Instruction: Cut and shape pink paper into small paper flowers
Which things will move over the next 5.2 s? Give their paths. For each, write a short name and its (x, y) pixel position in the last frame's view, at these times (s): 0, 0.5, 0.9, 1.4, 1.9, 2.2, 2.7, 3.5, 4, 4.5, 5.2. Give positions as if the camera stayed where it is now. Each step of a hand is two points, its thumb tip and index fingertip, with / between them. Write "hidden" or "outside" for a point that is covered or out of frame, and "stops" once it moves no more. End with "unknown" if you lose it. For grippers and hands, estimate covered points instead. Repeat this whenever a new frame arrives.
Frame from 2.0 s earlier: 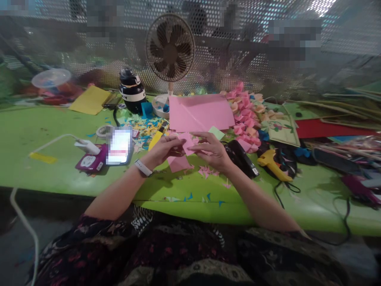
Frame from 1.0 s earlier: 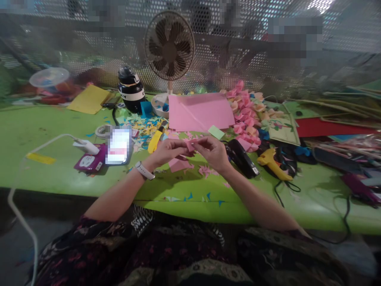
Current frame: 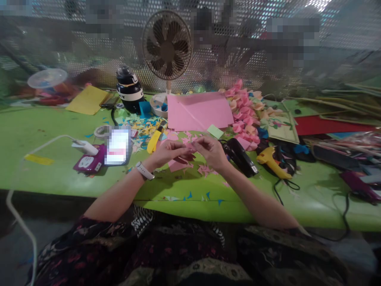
black-handled scissors: hidden hidden hidden hidden hidden (223, 146) (223, 146) (223, 146) (223, 146) (217, 145) (213, 144)
black stapler: (242, 157) (242, 157) (242, 157) (242, 157) (242, 157) (242, 157) (242, 157) (241, 157) (251, 162) (256, 162) (256, 162)
small pink paper piece: (190, 146) (191, 146) (192, 146) (191, 147) (191, 147) (190, 148) (190, 145) (186, 141) stops
left hand: (193, 151)/(193, 153) (194, 153)/(191, 156) (190, 149)/(192, 153) (193, 153)/(192, 157) (192, 157)/(191, 159) (195, 154)/(191, 159) (194, 151)/(192, 152) (189, 143)/(186, 146) stops
right hand: (191, 144)/(193, 148) (191, 143)/(194, 147) (195, 140)/(195, 144) (191, 144)/(193, 148) (190, 144)/(193, 149) (190, 143)/(194, 149) (190, 144)/(194, 149) (233, 154)/(240, 146) (248, 158)/(252, 152) (223, 149)/(223, 146) (218, 149)/(221, 148)

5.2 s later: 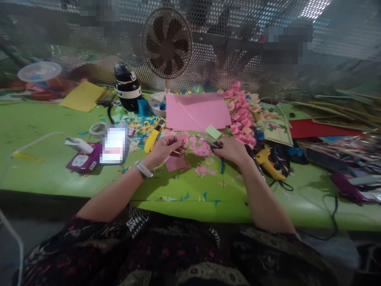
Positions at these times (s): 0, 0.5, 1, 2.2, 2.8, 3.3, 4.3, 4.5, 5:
black-handled scissors: (211, 145) (210, 138) (196, 149) stops
right hand: (216, 150)/(218, 148) (213, 146)/(217, 145) (192, 157)/(200, 155) (192, 156)/(198, 155) (192, 156)/(199, 156) stops

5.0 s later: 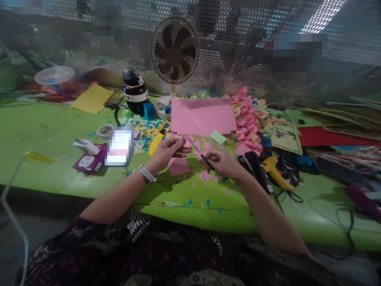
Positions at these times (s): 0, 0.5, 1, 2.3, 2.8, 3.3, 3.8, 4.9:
black-handled scissors: (202, 156) (202, 156) (202, 155) (204, 149) (211, 141) stops
left hand: (188, 140)/(185, 145) (188, 141)/(184, 145) (188, 141)/(185, 145) (190, 149)/(189, 143) (189, 151)/(189, 146) (188, 150)/(188, 146) (193, 151)/(190, 146) (191, 149)/(187, 149)
right hand: (197, 161)/(204, 163) (197, 161)/(204, 164) (197, 161)/(203, 163) (204, 153)/(209, 156) (212, 146)/(215, 146) (208, 149)/(204, 144) (198, 148)/(195, 148) (223, 154)/(227, 154)

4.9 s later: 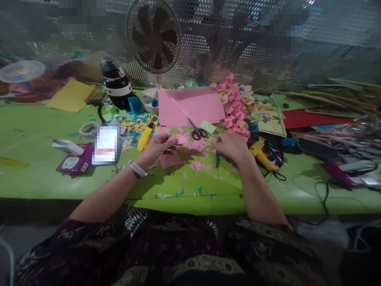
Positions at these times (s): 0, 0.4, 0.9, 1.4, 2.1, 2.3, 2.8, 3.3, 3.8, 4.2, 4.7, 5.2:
small pink paper square: (230, 137) (230, 137) (230, 137) (230, 137) (230, 137) (230, 137) (230, 137) (230, 137) (231, 136) (231, 135) (217, 123) (179, 143)
left hand: (180, 140)/(176, 140) (179, 141)/(177, 139) (179, 139)/(175, 140) (178, 139)/(175, 139) (180, 139)/(180, 139) (181, 139)/(178, 143) (182, 141)/(180, 143) (170, 134)/(170, 130) (175, 145)/(176, 144) (176, 145)/(175, 145) (176, 139)/(176, 137) (178, 136)/(174, 143)
right hand: (213, 143)/(217, 142) (217, 146)/(216, 144) (195, 141)/(194, 143) (186, 153)/(187, 151) (187, 143)/(185, 139) (187, 145)/(183, 136) (184, 148)/(181, 147) (201, 132)/(197, 130) (216, 132)/(215, 127) (235, 136)/(239, 135) (210, 126)/(212, 122) (189, 146)/(180, 136)

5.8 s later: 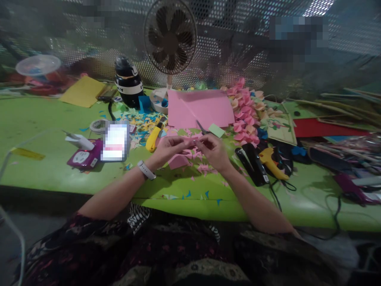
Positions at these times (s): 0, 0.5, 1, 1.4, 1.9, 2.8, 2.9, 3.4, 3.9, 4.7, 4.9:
left hand: (191, 141)/(193, 144) (193, 146)/(194, 147) (194, 146)/(194, 146) (193, 146)/(193, 146) (193, 146)/(193, 144) (193, 146)/(191, 142) (193, 146)/(191, 141) (194, 147)/(191, 141) (189, 140)/(186, 134) (185, 133)/(184, 134) (190, 139)/(186, 143)

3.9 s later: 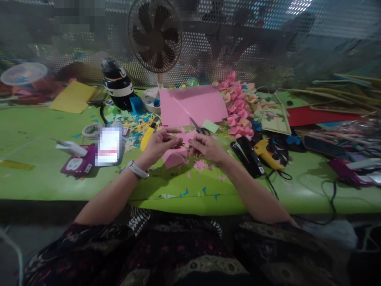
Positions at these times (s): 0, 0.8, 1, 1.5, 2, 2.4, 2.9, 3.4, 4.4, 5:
left hand: (182, 138)/(179, 132) (177, 131)/(177, 133) (182, 137)/(179, 141) (185, 143)/(179, 146) (186, 146)/(184, 148) (186, 148)/(187, 148) (187, 147)/(188, 147) (187, 148)/(188, 148) (189, 149)/(187, 153) (189, 149)/(187, 154)

